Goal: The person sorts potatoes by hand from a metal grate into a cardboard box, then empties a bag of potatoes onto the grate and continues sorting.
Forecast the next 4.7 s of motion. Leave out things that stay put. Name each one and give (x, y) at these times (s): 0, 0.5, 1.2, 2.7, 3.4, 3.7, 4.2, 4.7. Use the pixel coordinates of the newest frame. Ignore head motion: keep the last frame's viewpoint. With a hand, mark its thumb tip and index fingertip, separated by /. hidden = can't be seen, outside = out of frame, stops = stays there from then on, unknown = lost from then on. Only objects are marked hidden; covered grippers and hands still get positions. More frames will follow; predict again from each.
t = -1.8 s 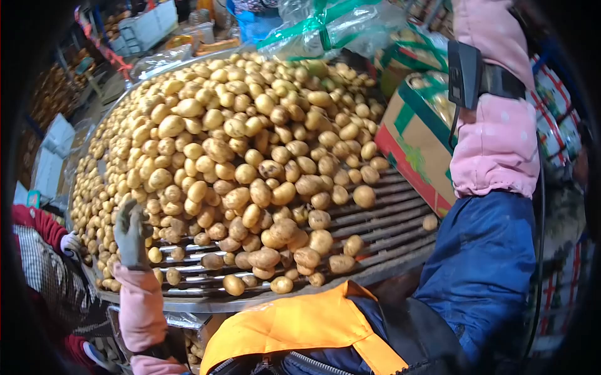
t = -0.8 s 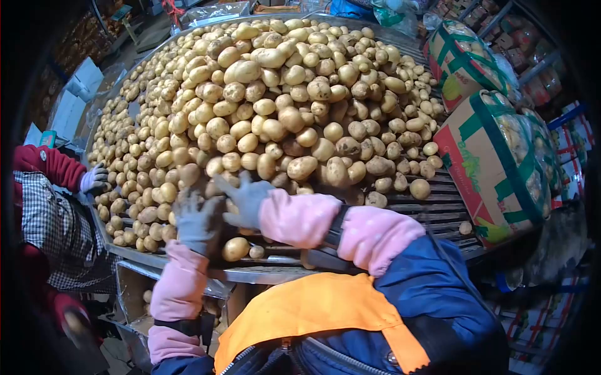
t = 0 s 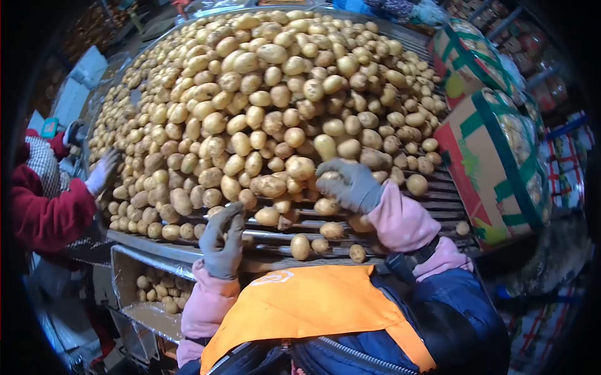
small brown potato: hidden (261, 248) (242, 249) hidden hidden hidden hidden hidden
left hand: (238, 222)/(236, 207) (250, 229)/(256, 220) (242, 263)/(242, 249) outside (167, 225)/(166, 216) (155, 212)/(156, 209) (137, 257)/(145, 233) (158, 313)/(156, 298)
right hand: (320, 184)/(321, 176) (371, 165)/(369, 153) (309, 239)/(286, 224) (196, 268)/(182, 271) (186, 229)/(165, 209) (156, 221)/(146, 205) (161, 181)/(167, 179) (171, 236)/(171, 231)

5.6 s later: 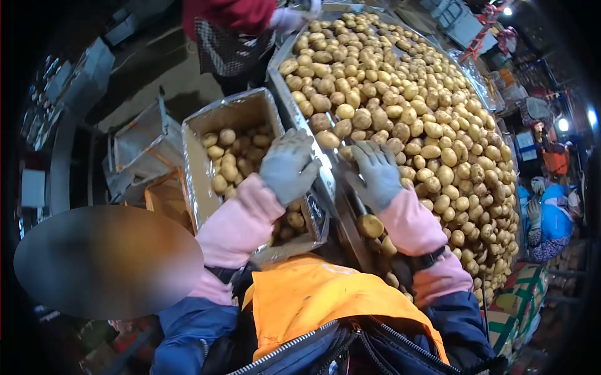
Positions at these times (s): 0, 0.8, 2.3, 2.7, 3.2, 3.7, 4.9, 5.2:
large brown potato: hidden hidden hidden (369, 106) (385, 96) hidden hidden hidden
oval brown potato: hidden hidden hidden (322, 97) (315, 96) (307, 94) hidden hidden
left hand: (316, 165)/(309, 138) (338, 139)/(339, 129) (252, 114)/(254, 107) (253, 147)/(253, 137) (330, 101)/(335, 93) (304, 76)/(322, 82) (347, 140)/(355, 110) (327, 107)/(336, 86)
right hand: (353, 173)/(355, 145) (362, 133)/(362, 119) (324, 100)/(329, 95) (382, 109)/(369, 99) (387, 105)/(382, 88) (385, 107)/(381, 106) (357, 177)/(368, 150) (326, 148)/(337, 119)

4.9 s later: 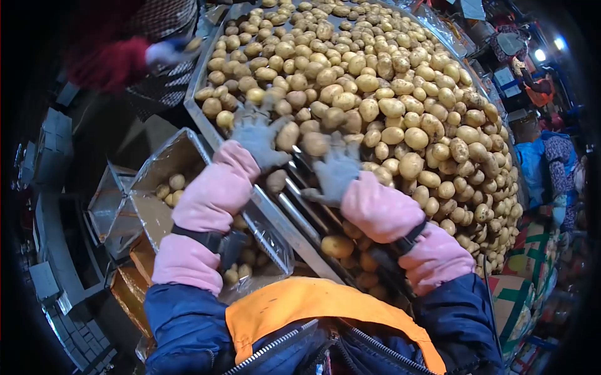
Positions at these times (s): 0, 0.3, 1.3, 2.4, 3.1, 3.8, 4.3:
small brown potato: hidden hidden hidden (303, 160) (268, 189) hidden hidden
left hand: (287, 155)/(287, 116) (258, 121)/(262, 91) (304, 94)/(300, 85) (99, 209)/(108, 198) (274, 211)/(267, 167) (307, 171)/(312, 150) (241, 202)/(243, 185)
right hand: (308, 197)/(316, 157) (265, 173)/(269, 135) (358, 127)/(353, 123) (300, 183)/(295, 168) (278, 203)/(273, 169) (332, 223)/(329, 200) (281, 180)/(257, 160)

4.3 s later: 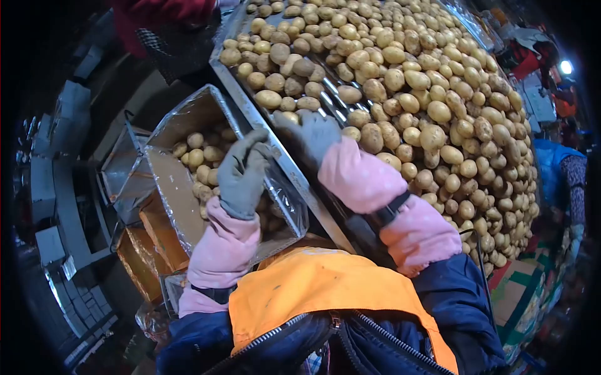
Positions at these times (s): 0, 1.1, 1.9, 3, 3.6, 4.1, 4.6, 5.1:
left hand: (260, 151)/(263, 135) (186, 202)/(176, 178) (336, 129)/(341, 111) (154, 219)/(174, 190) (126, 223)/(129, 207) (341, 129)/(349, 105) (320, 142)/(332, 113) (320, 162)/(320, 148)
right hand: (302, 138)/(279, 116) (399, 179)/(426, 149) (380, 169)/(394, 140) (357, 167)/(349, 144) (367, 175)/(384, 146) (381, 148)/(390, 123) (379, 175)/(380, 136) (385, 167)/(383, 147)

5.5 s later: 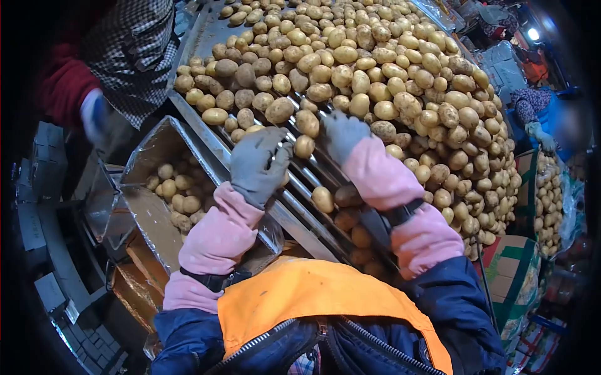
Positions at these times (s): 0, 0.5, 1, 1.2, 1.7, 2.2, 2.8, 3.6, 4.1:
handful of small potatoes: hidden (401, 168) (358, 156) (242, 205) (109, 235) hidden hidden hidden hidden
small tan potato: hidden hidden hidden hidden hidden hidden hidden (246, 115) (245, 183)
left hand: (287, 146)/(286, 134) (317, 113)/(311, 107) (311, 124)/(344, 127) (224, 183)/(256, 174) (99, 241)/(103, 226) (175, 162)/(162, 140) (242, 153)/(235, 120) (265, 125)/(260, 111) (234, 161)/(245, 146)
right hand: (330, 142)/(325, 126) (427, 160)/(412, 152) (394, 137)/(361, 135) (239, 224)/(229, 186) (234, 194)/(234, 164) (295, 184)/(307, 148) (251, 135)/(246, 117) (272, 106)/(278, 103) (251, 165)/(234, 130)

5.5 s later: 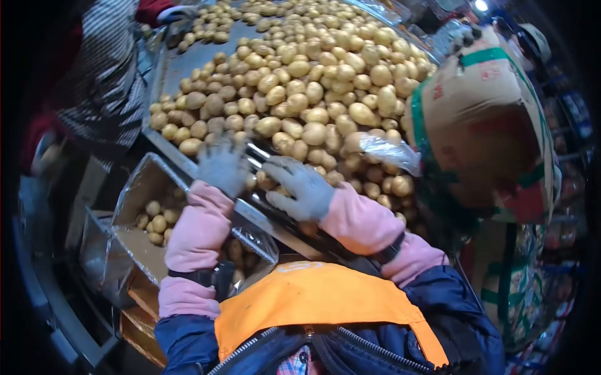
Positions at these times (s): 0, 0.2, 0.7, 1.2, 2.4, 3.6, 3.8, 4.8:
clear plastic liner bag with green tape: (390, 153) (390, 153) (390, 153) (421, 212) (508, 147) (536, 154) (530, 153) (530, 153)
banana carton with green tape: (479, 127) (479, 127) (479, 127) (485, 137) hidden (539, 98) (539, 98) hidden
left hand: (242, 161)/(245, 137) (229, 138)/(228, 117) (363, 199)/(364, 167) (412, 177)/(418, 175) (521, 80)/(500, 55) (321, 223)/(315, 178) (316, 216)/(311, 169) (266, 173)/(273, 142)
right hand: (274, 198)/(270, 166) (351, 214)/(351, 190) (433, 251)/(448, 227) (492, 204)/(497, 203) (566, 142)/(580, 143) (579, 145)/(582, 146) (573, 159)/(578, 150) (284, 198)/(270, 193)

